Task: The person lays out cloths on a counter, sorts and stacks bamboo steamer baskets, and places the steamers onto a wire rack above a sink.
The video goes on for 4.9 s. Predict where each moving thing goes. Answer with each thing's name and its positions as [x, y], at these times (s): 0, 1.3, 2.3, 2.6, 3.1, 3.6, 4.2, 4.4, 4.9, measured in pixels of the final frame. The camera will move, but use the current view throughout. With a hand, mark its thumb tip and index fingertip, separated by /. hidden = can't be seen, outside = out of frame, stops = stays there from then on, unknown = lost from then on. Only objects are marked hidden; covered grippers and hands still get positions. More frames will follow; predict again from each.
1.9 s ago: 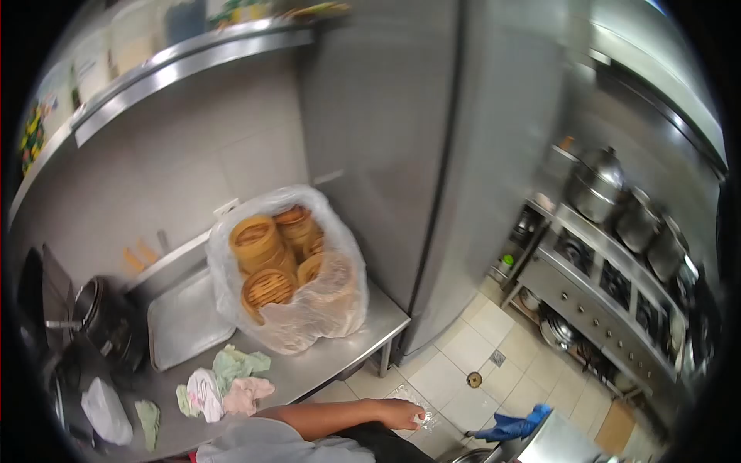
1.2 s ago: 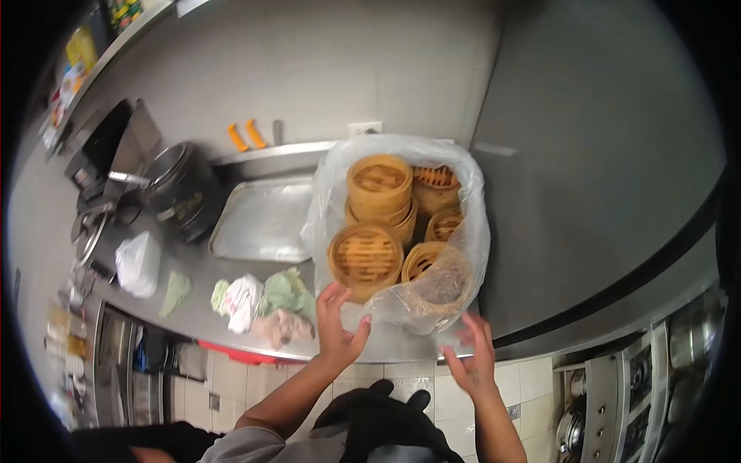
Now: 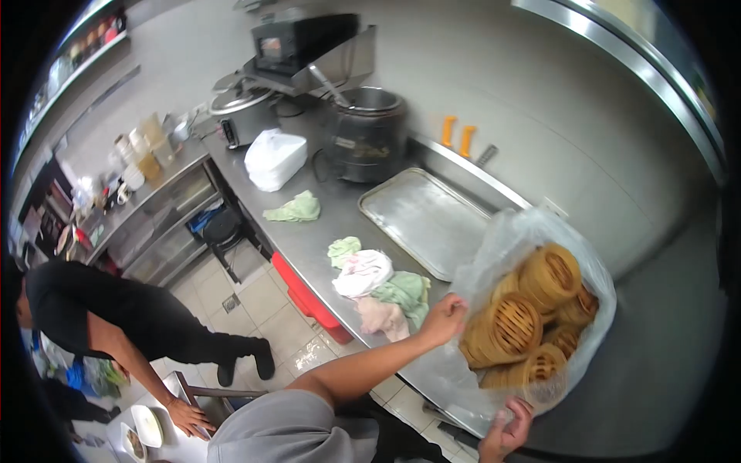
stack of bamboo steamer baskets: [501, 331] [505, 338] [482, 354] [488, 352] [486, 349] [481, 364] [483, 373] [482, 379] [483, 370]
left hand: [465, 304]/[463, 304] [458, 308]/[461, 304] [438, 358]/[437, 341] [447, 355]/[447, 337] [482, 304]/[480, 320] [463, 332]/[471, 326] [461, 339]/[471, 331] [460, 351]/[471, 331] [459, 346]/[470, 330]
right hand: [499, 409]/[510, 401] [455, 370]/[473, 352] [439, 385]/[464, 370] [441, 397]/[473, 388] [458, 374]/[499, 369] [437, 382]/[472, 380] [433, 383]/[472, 389] [432, 385]/[471, 389] [436, 382]/[477, 383]

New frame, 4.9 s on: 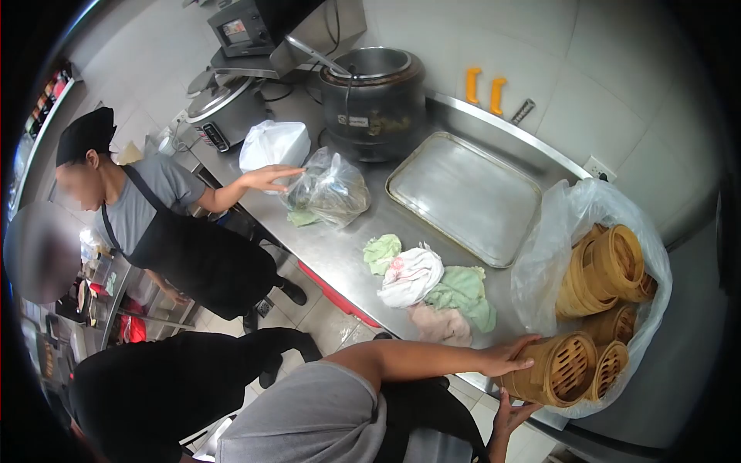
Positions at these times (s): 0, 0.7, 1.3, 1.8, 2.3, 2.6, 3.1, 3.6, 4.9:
small clear bag of leaves: [331, 189] [317, 183] [320, 189] [292, 181] [270, 190] [267, 174] [280, 164] [262, 161] [262, 161]
light green cloth: [381, 252] [381, 252] [381, 252] [381, 252] [381, 252] [381, 252] [381, 252] [379, 244] [315, 171]
white cloth with pink trim: [411, 275] [411, 275] [411, 275] [411, 275] [411, 275] [411, 275] [411, 275] [416, 280] [380, 274]
pink cloth: [440, 325] [440, 325] [440, 325] [440, 325] [440, 325] [440, 325] [440, 325] [449, 328] [466, 329]
left hand: [532, 359]/[538, 332] [344, 185]/[328, 172] [323, 182]/[314, 179] [284, 164]/[284, 168] [265, 167]/[261, 171] [255, 152]/[250, 155] [274, 156]/[261, 150] [377, 243]/[374, 233] [324, 184]/[312, 164]
right hand: [505, 389]/[544, 383] [476, 400]/[481, 403] [465, 387]/[470, 390] [455, 388]/[460, 390] [444, 363]/[448, 364] [449, 376]/[457, 373] [445, 304]/[459, 292] [467, 314]/[479, 298] [475, 311]/[489, 295]

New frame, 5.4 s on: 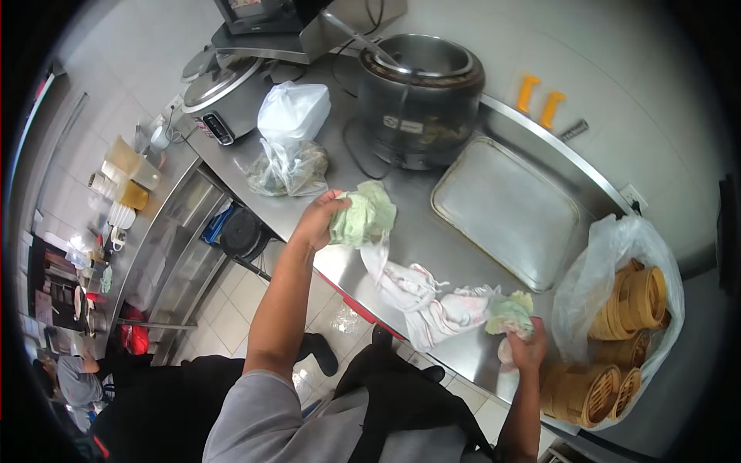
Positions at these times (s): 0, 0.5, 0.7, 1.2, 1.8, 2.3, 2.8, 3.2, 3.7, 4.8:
light green cloth: [352, 219] [368, 217] [363, 212] [301, 179] [316, 250] [284, 225] [287, 221] [407, 268] [428, 329] [371, 291]
yellow-green cloth: [379, 203] [379, 203] [365, 191] [275, 190] [288, 164] [288, 164] [356, 178] [464, 303] [513, 356] [443, 292]
white cloth with pink trim: [426, 303] [422, 299] [421, 296] [330, 239] [340, 257] stops
sage green cloth: [511, 314] [493, 287] [500, 274] [359, 167] [361, 205] [357, 212] stops
pink cloth: [507, 350] [481, 304] [492, 297] [350, 199] [332, 224] [303, 199] stops
left hand: [350, 201]/[350, 194] [368, 211]/[364, 197] [358, 202]/[355, 195] [296, 180]/[299, 162] [315, 225]/[313, 225] [279, 190]/[278, 192] [299, 189]/[284, 179] [439, 249]/[448, 233] [474, 328]/[468, 314] [397, 265]/[399, 249]
right hand: [508, 331]/[523, 316] [477, 314]/[498, 293] [491, 300]/[508, 290] [332, 211]/[368, 185] [367, 221]/[376, 209] [348, 200]/[353, 189] [372, 161]/[372, 162] [464, 245]/[460, 233] [559, 347]/[557, 335] [516, 287]/[533, 279]

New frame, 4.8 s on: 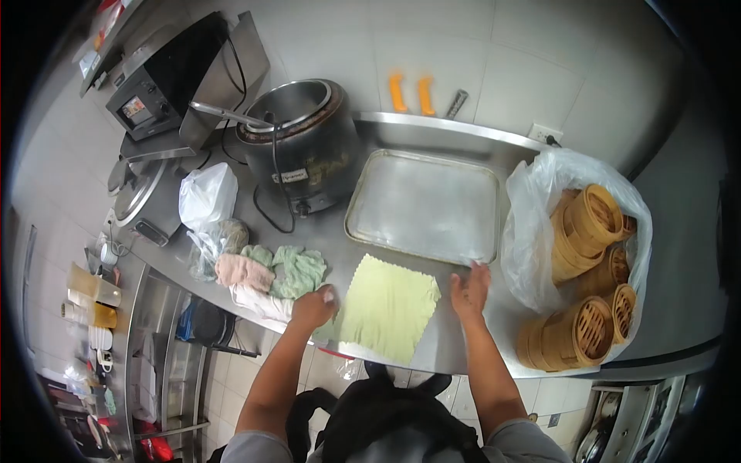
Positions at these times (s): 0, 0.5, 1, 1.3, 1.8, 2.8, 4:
light green cloth: [323, 331] [318, 320] [325, 328] [329, 332] [336, 339] [458, 337] [473, 363]
yellow-green cloth: [387, 308] [387, 308] [383, 302] [385, 291] stops
left hand: [333, 300]/[331, 285] [332, 292]/[327, 272] [365, 279]/[359, 253] [357, 276]/[344, 248] [350, 326]/[336, 294] [412, 321]/[429, 299] [425, 350]/[421, 344]
right hand: [453, 273]/[468, 259] [467, 256]/[491, 246] [402, 306]/[412, 283] [417, 287]/[425, 266] [412, 327]/[408, 314] [479, 316]/[475, 308] [516, 337]/[514, 333]

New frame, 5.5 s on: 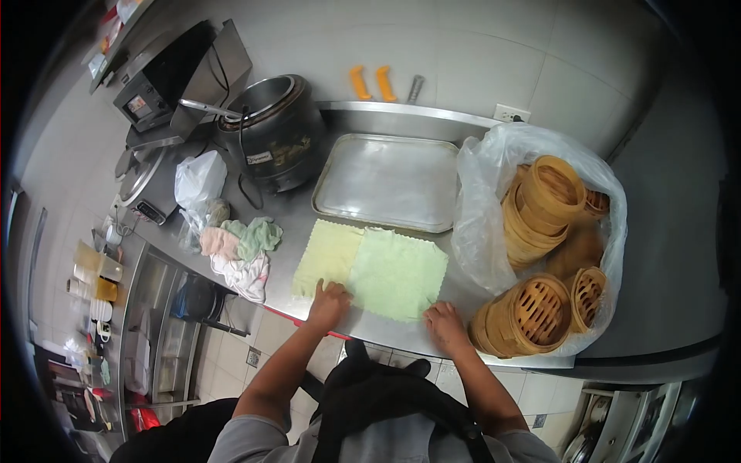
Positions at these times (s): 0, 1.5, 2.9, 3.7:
light green cloth: [398, 274] [401, 270] [382, 257] [382, 257]
white cloth with pink trim: [243, 274] [224, 238] [245, 269] [245, 269]
pink cloth: [219, 242] [199, 237] [217, 272] [217, 272]
left hand: [345, 300]/[348, 295] [218, 237]/[204, 233] outside outside
right hand: [427, 317]/[427, 311] [334, 286]/[335, 270] [358, 374]/[355, 366] [430, 441]/[432, 429]

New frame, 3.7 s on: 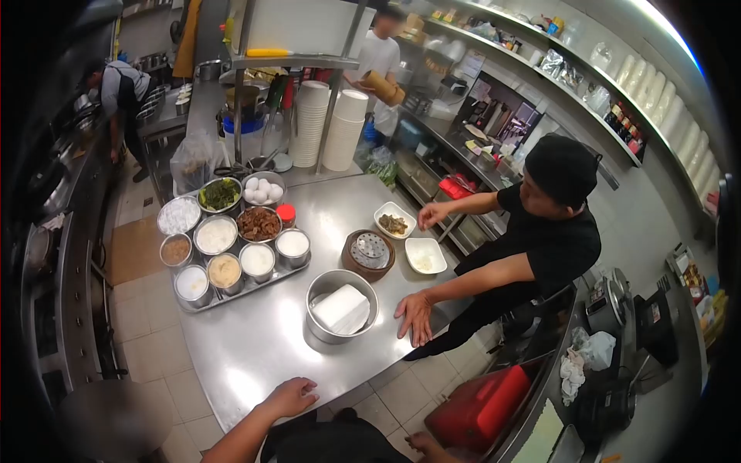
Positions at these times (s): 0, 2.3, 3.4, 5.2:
left hand: [317, 395]/[313, 385] [154, 384]/[157, 384] [191, 403]/[199, 399] [231, 441]/[236, 437]
right hand: [404, 435]/[408, 440] [263, 434]/[274, 424] outside unknown

